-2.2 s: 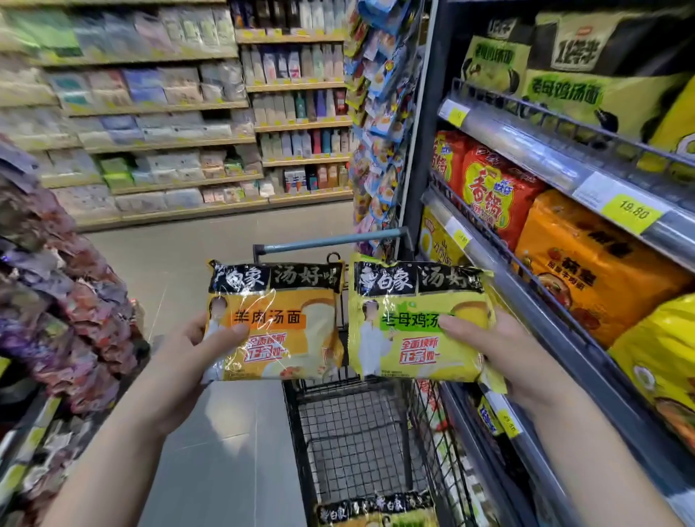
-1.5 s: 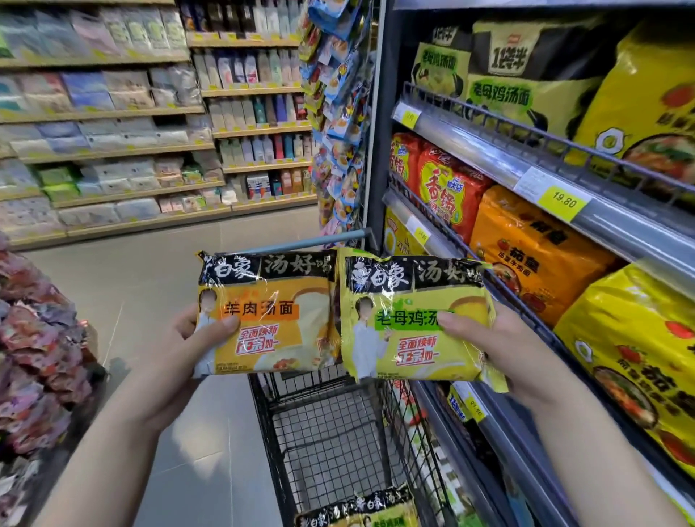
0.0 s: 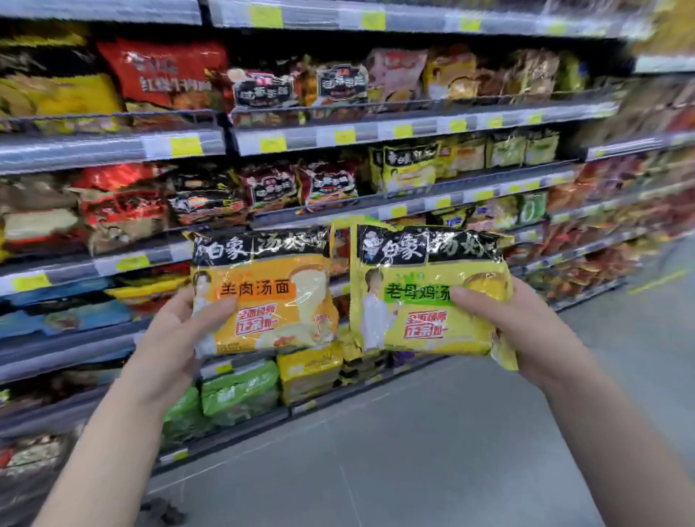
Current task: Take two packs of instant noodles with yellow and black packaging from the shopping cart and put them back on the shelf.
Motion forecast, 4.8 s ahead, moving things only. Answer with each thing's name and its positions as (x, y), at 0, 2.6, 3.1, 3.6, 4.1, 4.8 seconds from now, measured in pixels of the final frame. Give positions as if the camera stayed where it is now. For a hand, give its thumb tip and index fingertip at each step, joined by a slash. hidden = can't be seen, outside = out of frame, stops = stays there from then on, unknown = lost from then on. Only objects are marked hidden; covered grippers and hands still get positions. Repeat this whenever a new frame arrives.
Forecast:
orange and black mutton noodle pack: (264, 290) hidden hidden hidden (503, 146) (503, 146)
yellow and black chicken noodle pack: (429, 289) hidden hidden hidden hidden (536, 142)

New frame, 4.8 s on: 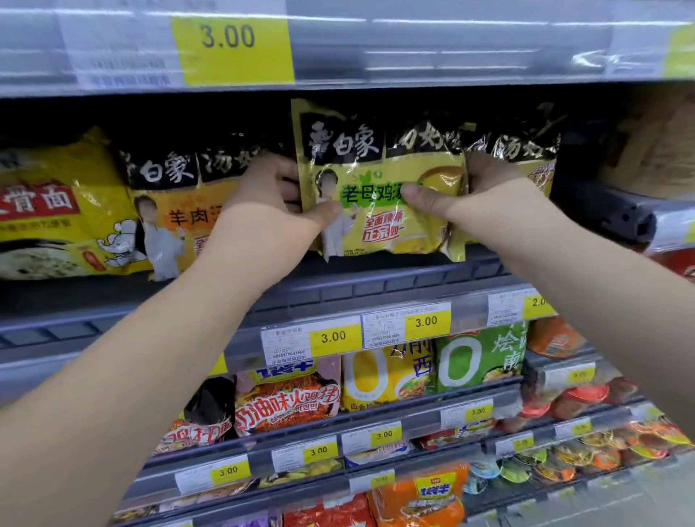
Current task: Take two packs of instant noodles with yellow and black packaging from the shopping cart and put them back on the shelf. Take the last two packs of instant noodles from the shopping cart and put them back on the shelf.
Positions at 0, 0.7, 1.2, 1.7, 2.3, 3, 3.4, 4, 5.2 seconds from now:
yellow and black chicken noodle pack: (380, 185) (378, 196) (350, 186) (350, 186) hidden hidden hidden hidden hidden
left hand: (340, 203)/(308, 179) (335, 214)/(302, 196) (328, 223)/(292, 193) unknown
right hand: (392, 184)/(428, 169) (409, 213)/(447, 181) (446, 223)/(478, 191) unknown

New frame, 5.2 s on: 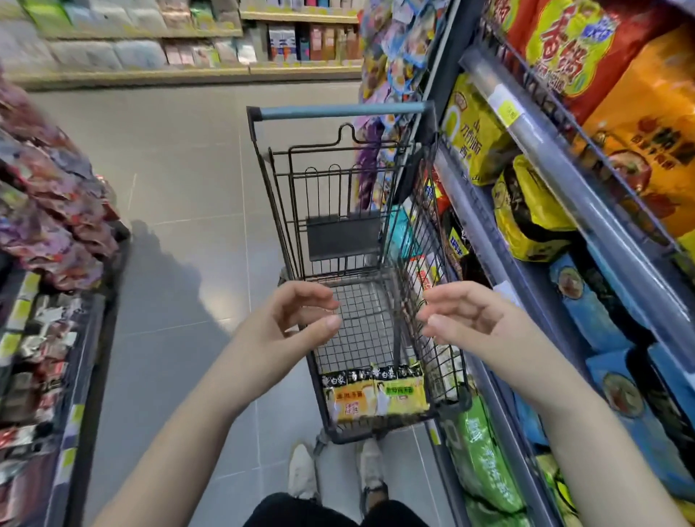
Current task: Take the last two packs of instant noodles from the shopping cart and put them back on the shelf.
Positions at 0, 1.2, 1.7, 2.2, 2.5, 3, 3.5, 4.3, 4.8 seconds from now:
yellow and black chicken noodle pack: (401, 390) (399, 390) (398, 392) (399, 394) (399, 392) (395, 391) (405, 364) (453, 354) (462, 355)
left hand: (340, 317)/(329, 299) (354, 352)/(351, 342) (354, 350)/(352, 344) (348, 347)/(350, 339) (352, 348)/(353, 342) (358, 365)/(357, 357) (356, 375)/(345, 366) (352, 398)/(333, 393) (362, 398)/(335, 389)
right hand: (435, 323)/(424, 300) (399, 380)/(423, 374) (393, 386)/(421, 379) (392, 391)/(418, 377) (398, 387)/(424, 372) (397, 380)/(415, 376) (406, 354)/(418, 352) (458, 342)/(453, 340) (471, 340)/(461, 345)

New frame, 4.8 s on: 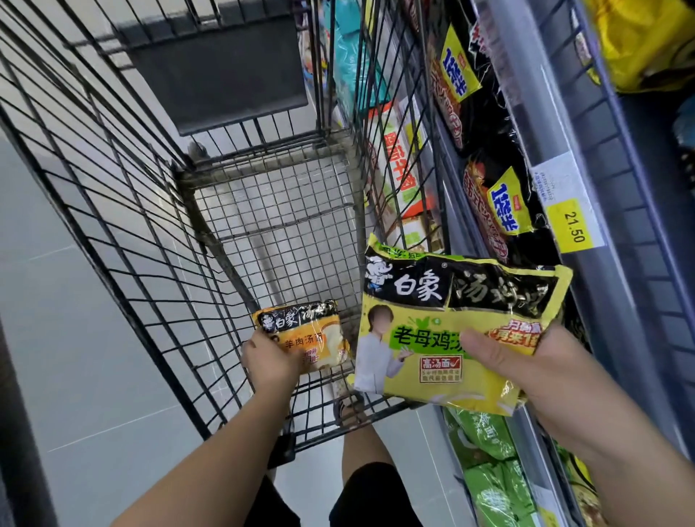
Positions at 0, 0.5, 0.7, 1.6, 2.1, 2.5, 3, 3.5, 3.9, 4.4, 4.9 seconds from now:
orange and black mutton noodle pack: (303, 336) (303, 336) (308, 336) (214, 297) hidden hidden hidden hidden hidden hidden hidden
yellow and black chicken noodle pack: (454, 329) (479, 317) (467, 323) outside hidden hidden hidden hidden hidden hidden hidden
left hand: (303, 349)/(265, 338) (309, 351)/(276, 341) (317, 346)/(288, 350) (175, 376)/(197, 305) unknown

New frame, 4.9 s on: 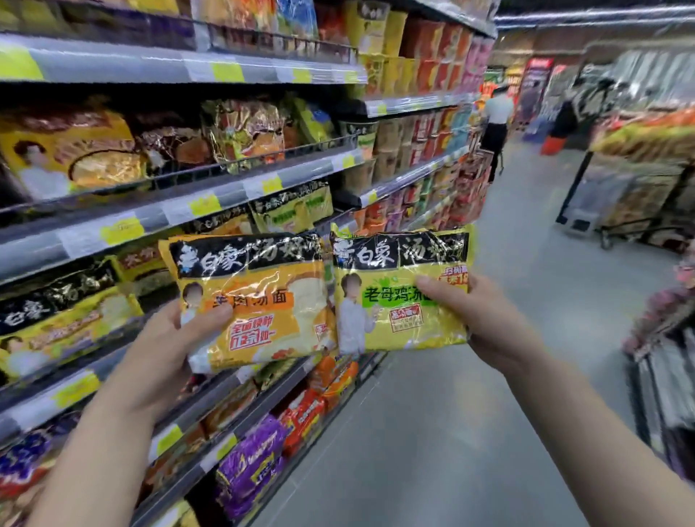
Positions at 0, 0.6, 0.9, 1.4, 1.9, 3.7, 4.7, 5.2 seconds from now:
orange and black mutton noodle pack: (252, 299) (308, 242) (316, 239) (286, 253) hidden hidden (224, 244) (224, 244)
yellow and black chicken noodle pack: (403, 289) (388, 236) (392, 211) (358, 224) hidden hidden hidden (320, 203)
left hand: (237, 310)/(229, 288) (316, 243)/(290, 249) (326, 242)/(302, 248) (299, 245)/(252, 265) unknown
right hand: (419, 285)/(409, 279) (396, 228)/(389, 230) (398, 203)/(391, 207) (363, 217)/(356, 225) unknown

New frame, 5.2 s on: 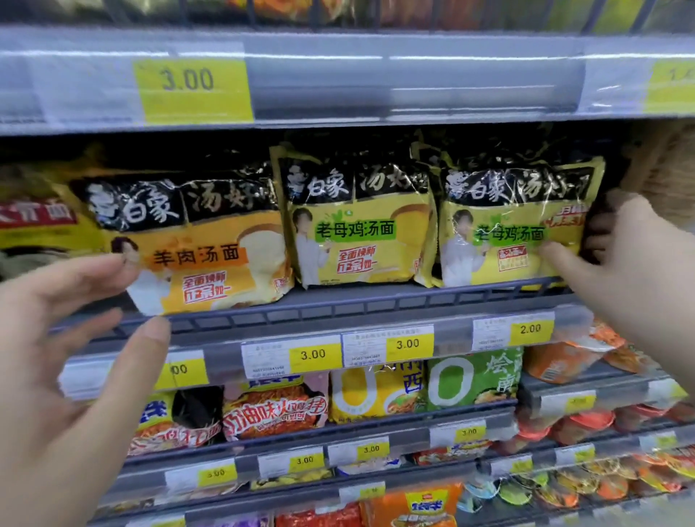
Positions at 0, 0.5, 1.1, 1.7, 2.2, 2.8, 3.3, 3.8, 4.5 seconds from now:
orange and black mutton noodle pack: (195, 239) (195, 239) (225, 237) (236, 236) (225, 238) (187, 250) stops
yellow and black chicken noodle pack: (516, 225) (516, 225) (516, 225) (516, 225) (516, 225) (516, 225) (516, 225) (481, 227) (471, 223)

